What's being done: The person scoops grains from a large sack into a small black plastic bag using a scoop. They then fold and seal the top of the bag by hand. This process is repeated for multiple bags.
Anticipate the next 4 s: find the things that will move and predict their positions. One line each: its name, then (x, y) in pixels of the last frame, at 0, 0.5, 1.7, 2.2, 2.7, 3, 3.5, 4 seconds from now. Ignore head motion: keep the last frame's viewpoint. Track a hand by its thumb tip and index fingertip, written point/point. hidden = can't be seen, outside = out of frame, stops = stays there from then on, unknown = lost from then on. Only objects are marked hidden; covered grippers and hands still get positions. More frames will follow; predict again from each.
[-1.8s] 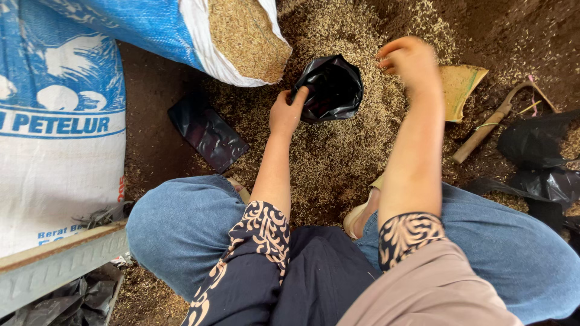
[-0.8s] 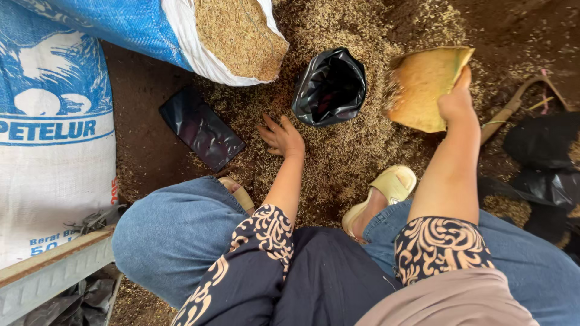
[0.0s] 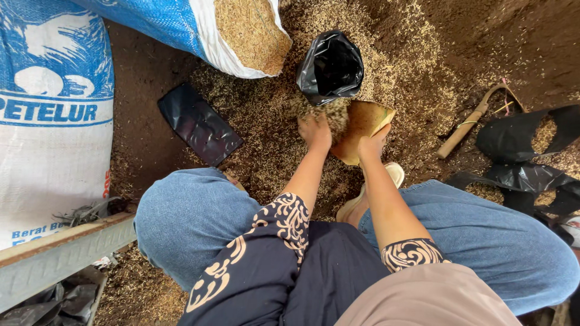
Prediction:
open black plastic bag: (331, 67) (331, 67) (329, 72) (314, 72) (329, 71) (335, 72) stops
yellow plastic scoop: (363, 129) (370, 133) (378, 86) (354, 48) (409, 87) (393, 87) (372, 110) (380, 124)
left hand: (322, 112)/(307, 112) (333, 122)/(335, 105) (318, 95)/(309, 75) (302, 94)/(295, 79) (307, 89)/(292, 81) (287, 86)/(278, 80) (324, 112)/(315, 108) (351, 129)/(352, 121)
right hand: (367, 140)/(392, 124) (372, 134)/(384, 126) (379, 74)/(397, 73) (339, 60)/(379, 18) (405, 94)/(446, 80) (392, 95)/(424, 79) (374, 121)/(392, 100) (377, 132)/(382, 121)

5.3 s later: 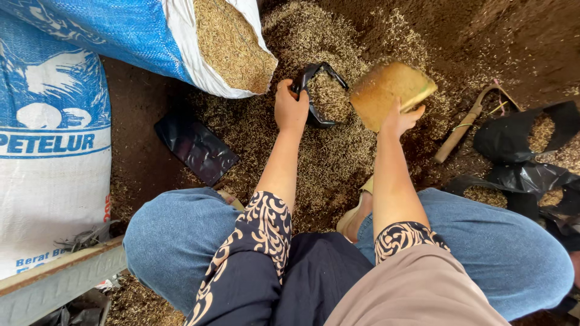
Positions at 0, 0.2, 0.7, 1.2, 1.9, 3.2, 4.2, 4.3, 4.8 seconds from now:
open black plastic bag: (321, 94) (328, 96) (300, 103) (296, 110) (310, 104) (312, 98) stops
yellow plastic scoop: (391, 95) (395, 100) (390, 106) (390, 106) (390, 106) (390, 105) (349, 140) (350, 142) (413, 99)
left hand: (304, 92)/(291, 84) (310, 94)/(301, 89) (272, 102)/(273, 102) (271, 103)/(273, 102) (282, 101)/(274, 91) (261, 127)/(256, 128) (311, 132)/(301, 136) (313, 132)/(305, 131) (305, 117)/(302, 132)
right hand: (393, 97)/(427, 104) (401, 104)/(418, 115) (315, 105)/(319, 107) (315, 113)/(321, 109) (335, 100)/(338, 98) (390, 116)/(398, 122) (351, 140)/(373, 124) (356, 139)/(360, 129) (415, 100)/(406, 100)

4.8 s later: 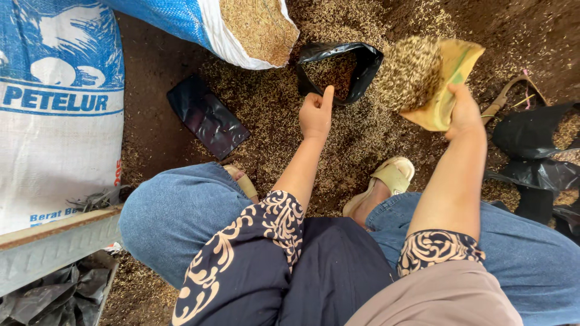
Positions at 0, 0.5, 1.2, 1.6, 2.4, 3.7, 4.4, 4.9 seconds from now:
open black plastic bag: (339, 72) (324, 67) (335, 69) (341, 59) (343, 65) (342, 72) (349, 72) (352, 77)
yellow plastic scoop: (440, 84) (372, 63) (412, 85) (419, 89) stops
left hand: (328, 91)/(322, 106) (330, 98)/(328, 103) (321, 90)/(311, 101) (303, 57)/(308, 72) (317, 46)/(315, 57) (338, 92)/(335, 92) (332, 86)/(328, 91) (343, 60)/(327, 44)
right hand: (448, 82)/(436, 82) (380, 57)/(385, 70) (412, 68)/(439, 75) (374, 52)/(375, 62) (343, 93)/(345, 85) (346, 58)/(327, 60) (335, 105)/(334, 104) (388, 70)/(387, 72)

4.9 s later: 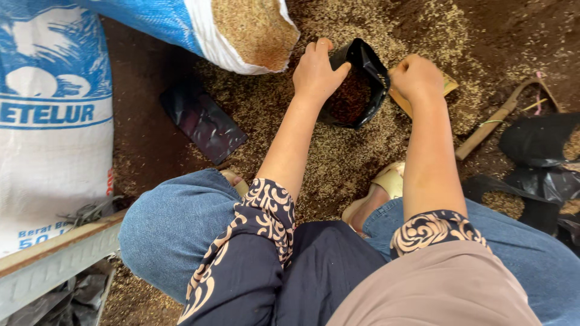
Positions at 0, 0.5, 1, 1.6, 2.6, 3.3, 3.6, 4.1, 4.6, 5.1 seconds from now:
open black plastic bag: (355, 83) (351, 82) (356, 70) (346, 99) (348, 101) (339, 95) (348, 92) (354, 90) stops
yellow plastic scoop: (426, 93) (426, 93) (426, 93) (426, 93) (426, 93) (426, 93) (426, 93) (424, 71) (384, 34) (392, 40)
left hand: (346, 66)/(329, 48) (328, 100)/(322, 96) (335, 67)/(327, 30) (347, 118)/(349, 116) (326, 84)/(313, 82) (302, 82)/(298, 86) (296, 65)/(298, 87) (288, 76)/(264, 71) (316, 41)/(302, 39) (357, 23)/(359, 19)
right hand: (394, 76)/(393, 77) (378, 43)/(378, 39) (339, 85)/(338, 59) (336, 116)/(338, 101) (343, 101)/(336, 97) (364, 80)/(375, 63) (405, 52)/(405, 54) (432, 92)/(440, 79) (401, 60)/(408, 35) (396, 42)/(404, 41)

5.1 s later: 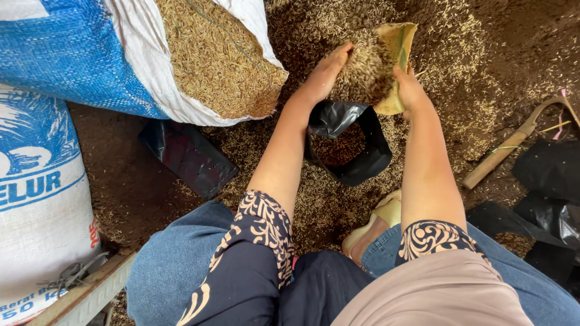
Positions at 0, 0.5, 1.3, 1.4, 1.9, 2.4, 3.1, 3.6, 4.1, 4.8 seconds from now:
open black plastic bag: (347, 142) (347, 142) (318, 138) (314, 141) (332, 137) (328, 140) (321, 133) (317, 124) (320, 124) (336, 158)
yellow plastic scoop: (388, 68) (415, 63) (407, 163) (387, 163) (353, 144) (406, 87) (336, 103) stops
left hand: (345, 54)/(350, 44) (347, 85)/(338, 63) (305, 145)/(285, 120) (305, 147)/(290, 122) (304, 140)/(286, 114) (303, 133)/(285, 117) (293, 131)/(292, 138) (277, 123)/(274, 130) (286, 129)/(286, 136) (313, 123)/(315, 134)
right hand: (394, 67)/(404, 61) (426, 62)/(420, 68) (425, 135)/(430, 135) (402, 133)/(412, 132) (370, 135)/(414, 69) (417, 79)/(403, 81) (349, 128)/(356, 139) (363, 119)/(367, 122) (361, 119)/(366, 119) (367, 154)/(366, 146)

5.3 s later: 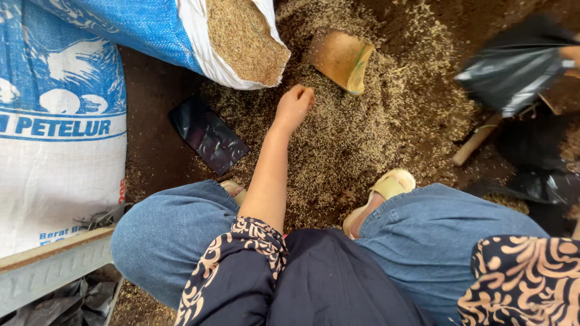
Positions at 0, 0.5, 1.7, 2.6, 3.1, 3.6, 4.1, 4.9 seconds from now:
yellow plastic scoop: (341, 60) (341, 60) (311, 81) (321, 84) stops
flat black plastic bags: (208, 135) (208, 135) (197, 122) (255, 120) (287, 121) (294, 114) (295, 120) (212, 135)
single flat black plastic bag: hidden hidden hidden hidden hidden (317, 101) (346, 101) (302, 77)
left hand: (311, 89)/(311, 98) (325, 96)/(323, 104) (223, 151)/(221, 138) (256, 113)/(260, 112) (280, 115)/(282, 114) (301, 109)/(302, 109) (272, 106)/(278, 107) (290, 88)/(300, 94)

